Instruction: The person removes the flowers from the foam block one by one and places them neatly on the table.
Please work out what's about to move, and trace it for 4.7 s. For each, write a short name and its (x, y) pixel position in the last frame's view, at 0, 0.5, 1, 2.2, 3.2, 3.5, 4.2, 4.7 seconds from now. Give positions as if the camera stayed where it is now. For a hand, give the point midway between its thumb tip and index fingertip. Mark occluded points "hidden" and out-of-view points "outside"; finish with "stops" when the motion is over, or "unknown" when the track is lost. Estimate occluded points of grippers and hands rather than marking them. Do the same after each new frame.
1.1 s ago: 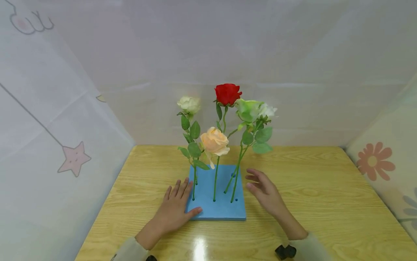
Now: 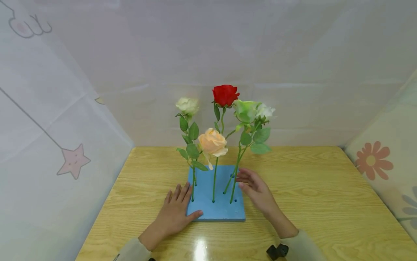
light green rose: (240, 149) (240, 149) (240, 148) (248, 142) (275, 134) (283, 135) (299, 143) (314, 147)
right hand: (234, 177) (228, 179) (227, 179) (230, 174) (257, 167) (265, 168) (284, 174) (299, 178)

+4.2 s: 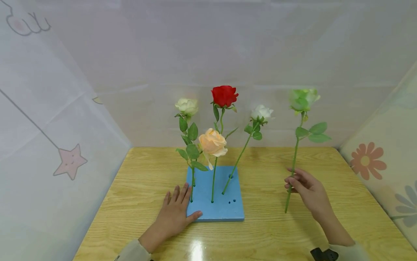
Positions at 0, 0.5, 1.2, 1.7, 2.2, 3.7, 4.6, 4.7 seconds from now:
light green rose: (297, 144) (311, 147) (327, 153) (334, 161) (337, 168) hidden (335, 177) (335, 177)
right hand: (283, 174) (297, 178) (317, 181) (327, 187) (336, 193) unknown

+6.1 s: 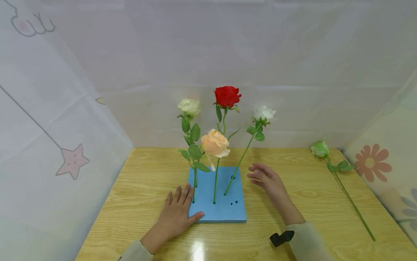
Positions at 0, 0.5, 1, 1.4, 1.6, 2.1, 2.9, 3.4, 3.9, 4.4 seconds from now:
white rose: (248, 146) (248, 146) (248, 146) (248, 146) (248, 146) (246, 144) (252, 142) (265, 141) (276, 144) (285, 150)
right hand: (248, 167) (242, 166) (235, 166) (230, 165) (229, 165) (228, 166) (236, 162) (251, 164) (264, 168) (275, 174)

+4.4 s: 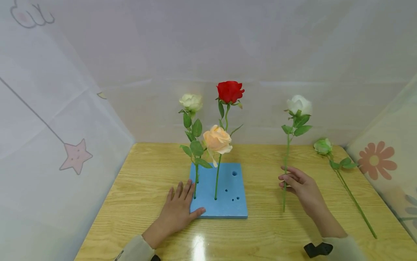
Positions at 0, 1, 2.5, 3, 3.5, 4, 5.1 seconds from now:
white rose: (288, 147) (310, 157) (324, 176) stops
right hand: (278, 171) (302, 180) (327, 193) (328, 194) (329, 191) (331, 188) (276, 172)

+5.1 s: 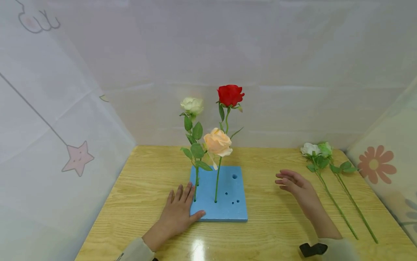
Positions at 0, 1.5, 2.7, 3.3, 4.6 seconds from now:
right hand: (276, 175) (234, 172) (215, 171) (212, 171) (211, 169)

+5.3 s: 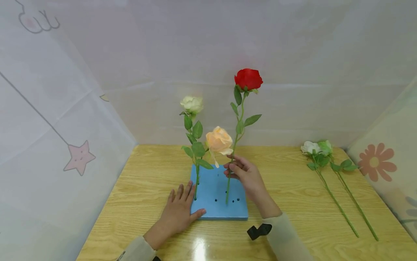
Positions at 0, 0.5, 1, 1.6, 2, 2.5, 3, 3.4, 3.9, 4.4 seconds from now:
red rose: (238, 134) (246, 140) (258, 147) (269, 153) (276, 158) (286, 165) (294, 172) (299, 178) (308, 184) (313, 190)
right hand: (222, 161) (235, 164) (248, 170) (260, 175) (268, 179) (278, 186) (288, 190) (293, 193) (303, 197) (309, 199)

